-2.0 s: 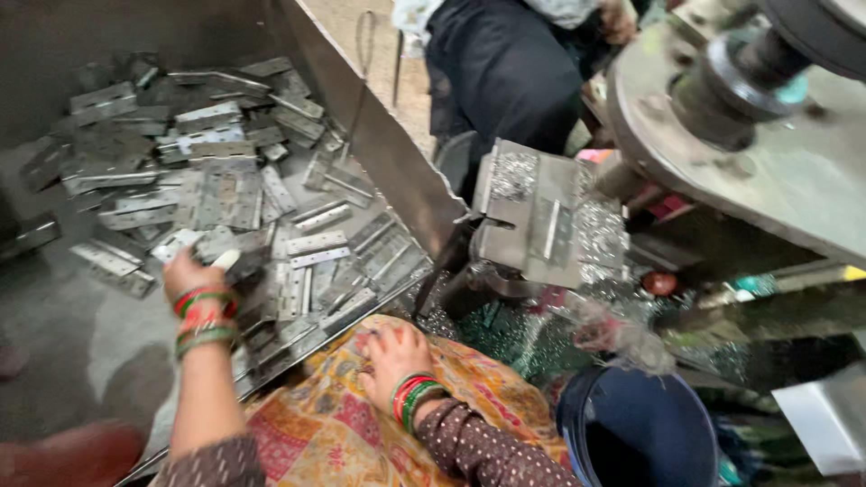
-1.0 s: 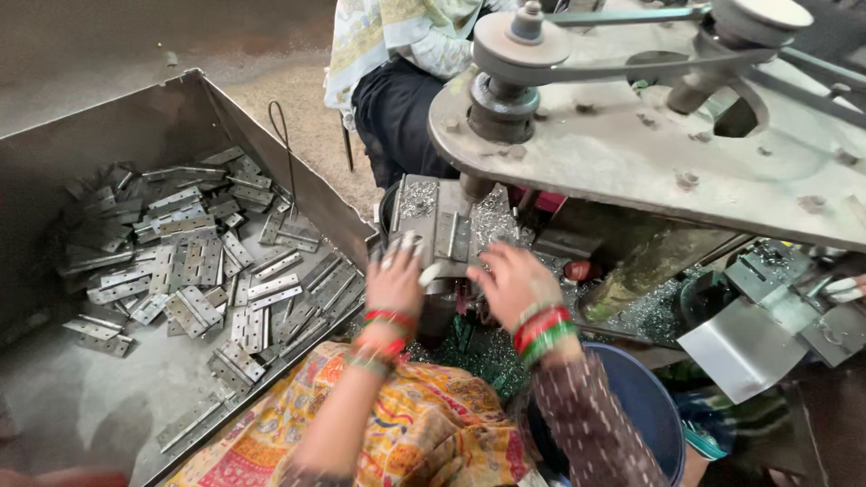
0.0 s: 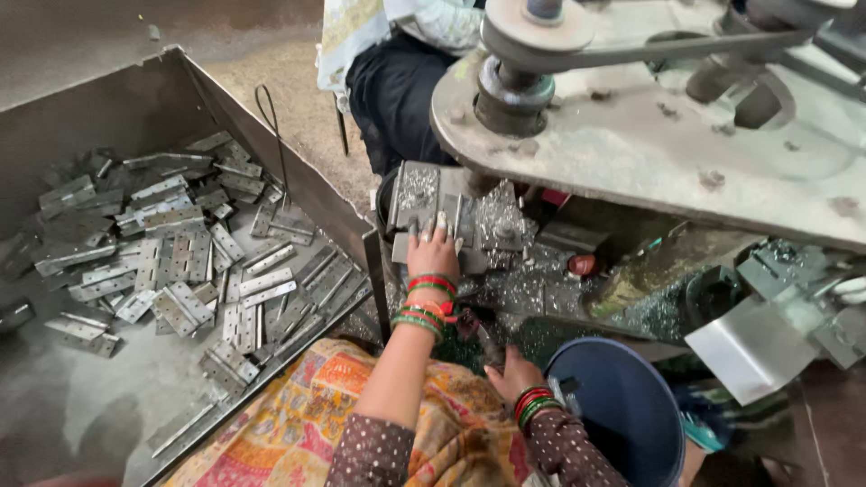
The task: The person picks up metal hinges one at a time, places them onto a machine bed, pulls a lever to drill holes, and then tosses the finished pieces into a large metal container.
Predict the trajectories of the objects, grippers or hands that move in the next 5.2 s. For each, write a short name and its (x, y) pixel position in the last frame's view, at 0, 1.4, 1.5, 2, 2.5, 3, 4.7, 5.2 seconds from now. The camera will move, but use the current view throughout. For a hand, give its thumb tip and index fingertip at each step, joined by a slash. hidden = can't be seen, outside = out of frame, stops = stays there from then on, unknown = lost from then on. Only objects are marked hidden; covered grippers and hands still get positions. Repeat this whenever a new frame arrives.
cloth-wrapped machine lever: (491, 346) (489, 359) (489, 349) (487, 354) (494, 328) (491, 328) hidden hidden
steel hinge: (451, 225) (452, 213) (452, 206) (449, 197) (459, 266) (458, 232) hidden hidden
left hand: (449, 246)/(447, 240) (446, 238)/(447, 236) (444, 241)/(448, 237) (444, 236)/(449, 232) (456, 284)/(459, 266) (455, 256)/(455, 233) (124, 322)/(124, 321) (123, 321)/(123, 319)
right hand: (488, 369)/(512, 349) (484, 372)/(506, 351) (485, 365)/(508, 343) (484, 371)/(506, 350) (486, 348)/(511, 337) (482, 349)/(507, 333) unknown

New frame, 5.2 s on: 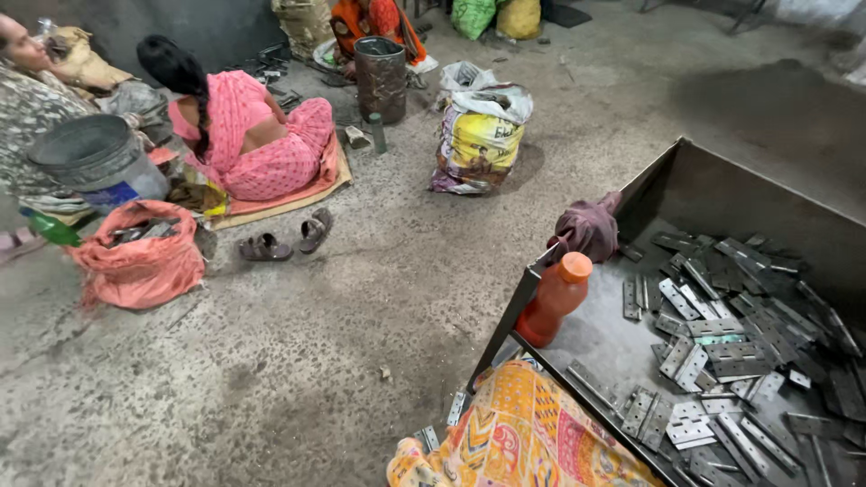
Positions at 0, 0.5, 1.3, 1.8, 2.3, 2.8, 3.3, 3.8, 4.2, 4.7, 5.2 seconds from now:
steel hinge: (639, 407) (639, 407) (639, 407) (639, 407) (639, 407) (618, 374) (659, 411) outside outside outside outside
left hand: (664, 322)/(660, 320) (727, 357)/(723, 356) outside outside outside (622, 410)/(628, 370) (637, 401)/(660, 401) outside outside outside outside

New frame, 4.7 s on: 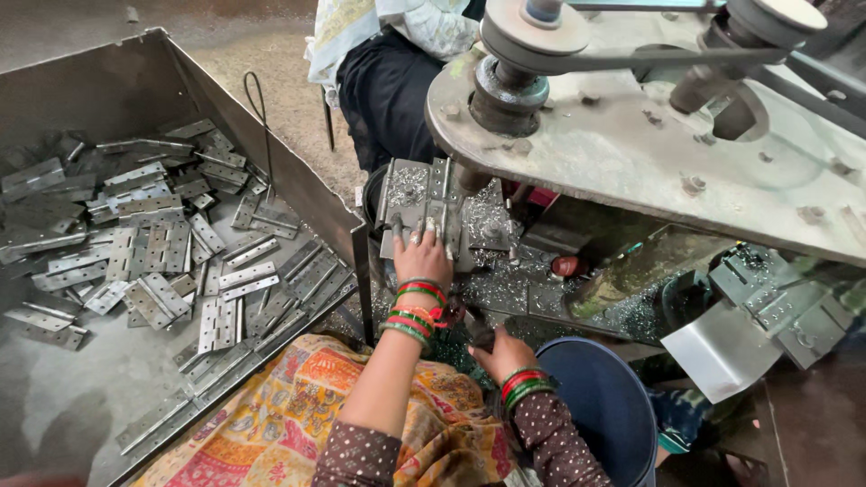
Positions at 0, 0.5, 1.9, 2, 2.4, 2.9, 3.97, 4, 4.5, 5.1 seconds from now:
cloth-wrapped machine lever: (479, 331) (476, 332) (480, 324) (479, 325) (479, 323) (476, 337) (471, 341) (474, 346) (473, 351) (480, 324)
steel hinge: (438, 226) (438, 222) (444, 223) (445, 221) (443, 222) (441, 212) (439, 193) (439, 189) (436, 186) (448, 262)
left hand: (446, 253)/(436, 238) (441, 248)/(439, 240) (440, 253)/(439, 248) (441, 249)/(440, 246) (445, 251)/(443, 250) (440, 244)/(440, 246) (432, 230)/(432, 235) (432, 230)/(432, 235) (435, 222)/(437, 222) (444, 278)/(442, 258)

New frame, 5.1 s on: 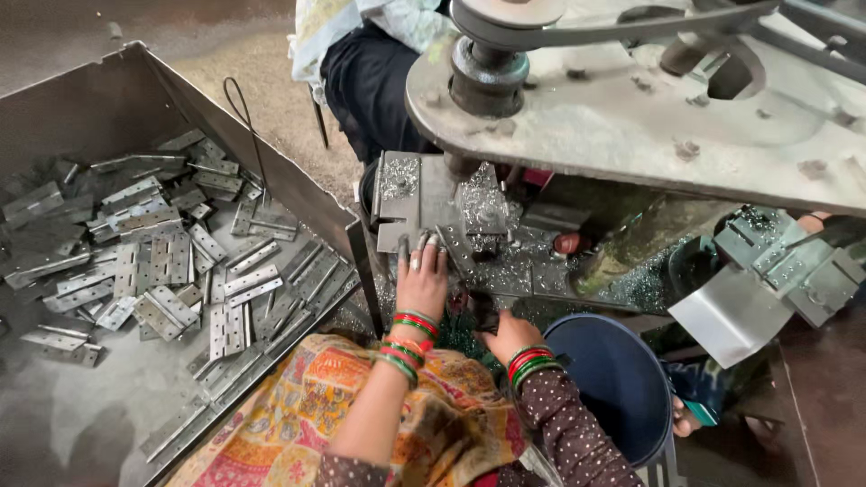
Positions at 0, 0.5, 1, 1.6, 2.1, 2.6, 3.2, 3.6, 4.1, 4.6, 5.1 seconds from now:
cloth-wrapped machine lever: (483, 313) (482, 316) (481, 318) (479, 318) (481, 320) (482, 316) (479, 324) (496, 327) (489, 314) (491, 314) (483, 321)
steel hinge: (442, 253) (436, 226) (436, 224) (434, 222) (434, 218) (429, 202) (429, 185) stops
steel hinge: (229, 329) (229, 329) (229, 329) (229, 329) (229, 329) (229, 329) (229, 329) (229, 329) (228, 331) (240, 330) (386, 267)
left hand: (441, 270)/(438, 250) (442, 240)/(440, 233) (443, 251)/(438, 240) (437, 247)/(434, 239) (436, 238)/(435, 229) (432, 238)/(433, 232) (432, 224)/(434, 224) (374, 273)/(368, 256) (233, 351)/(232, 340) (238, 345)/(228, 340) (352, 289)/(343, 275)

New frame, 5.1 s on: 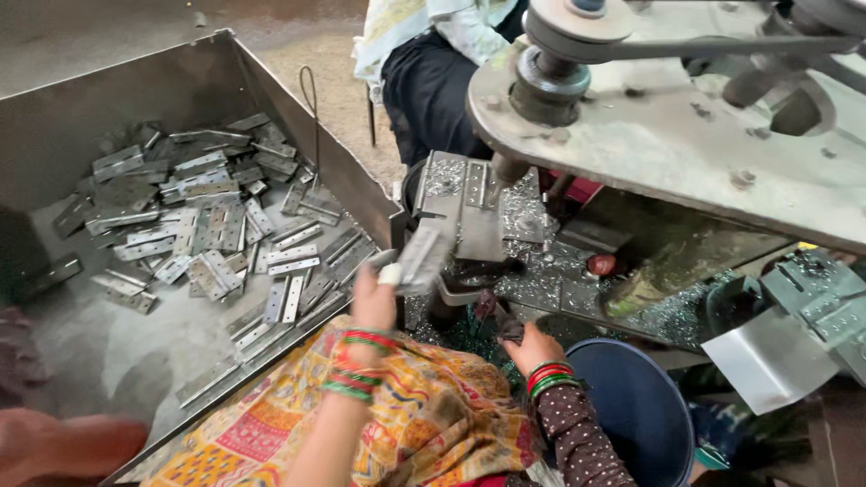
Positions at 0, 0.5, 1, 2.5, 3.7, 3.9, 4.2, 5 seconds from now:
cloth-wrapped machine lever: (507, 323) (507, 325) (506, 322) (508, 345) (509, 324) (508, 325) (508, 324) (512, 341)
steel hinge: (422, 256) (473, 238) (475, 220) (478, 198) (488, 253) (478, 213) (465, 232) (477, 219)
left hand: (388, 272)/(380, 258) (477, 266)/(455, 238) (476, 244)/(472, 233) (474, 232)/(474, 230) (476, 261)/(481, 248) (482, 234)/(481, 229) (478, 249)/(457, 227) (480, 244)/(477, 231)
right hand: (501, 339)/(525, 334) (498, 342)/(527, 333) (498, 340)/(526, 334) (501, 358)/(526, 346) (498, 337)/(520, 334) (497, 338)/(523, 333) (498, 343)/(522, 339) (503, 351)/(527, 346)

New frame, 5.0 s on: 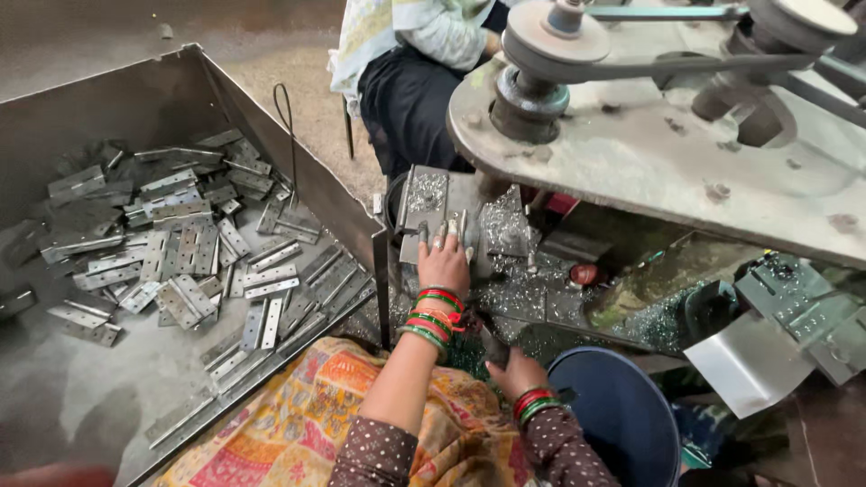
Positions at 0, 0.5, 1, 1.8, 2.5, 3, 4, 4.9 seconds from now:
cloth-wrapped machine lever: (495, 349) (495, 352) (494, 347) (506, 329) (503, 329) (497, 341) (495, 349) (494, 331)
steel hinge: (456, 229) (459, 224) (459, 213) (460, 193) stops
steel hinge: (187, 302) (187, 302) (187, 302) (187, 302) (265, 290) (458, 249) (460, 227) (458, 219)
left hand: (460, 254)/(457, 241) (458, 248)/(457, 238) (455, 247)/(455, 239) (221, 295)/(211, 274) (277, 293)/(280, 280) (473, 292)/(472, 268) (462, 261)/(458, 249) (463, 246)/(458, 243)
right hand: (486, 360)/(510, 353) (485, 360)/(504, 355) (484, 356)/(500, 352) (500, 344)/(517, 326) (497, 344)/(522, 333) (486, 350)/(515, 342) (487, 362)/(512, 356) (488, 355)/(511, 351)

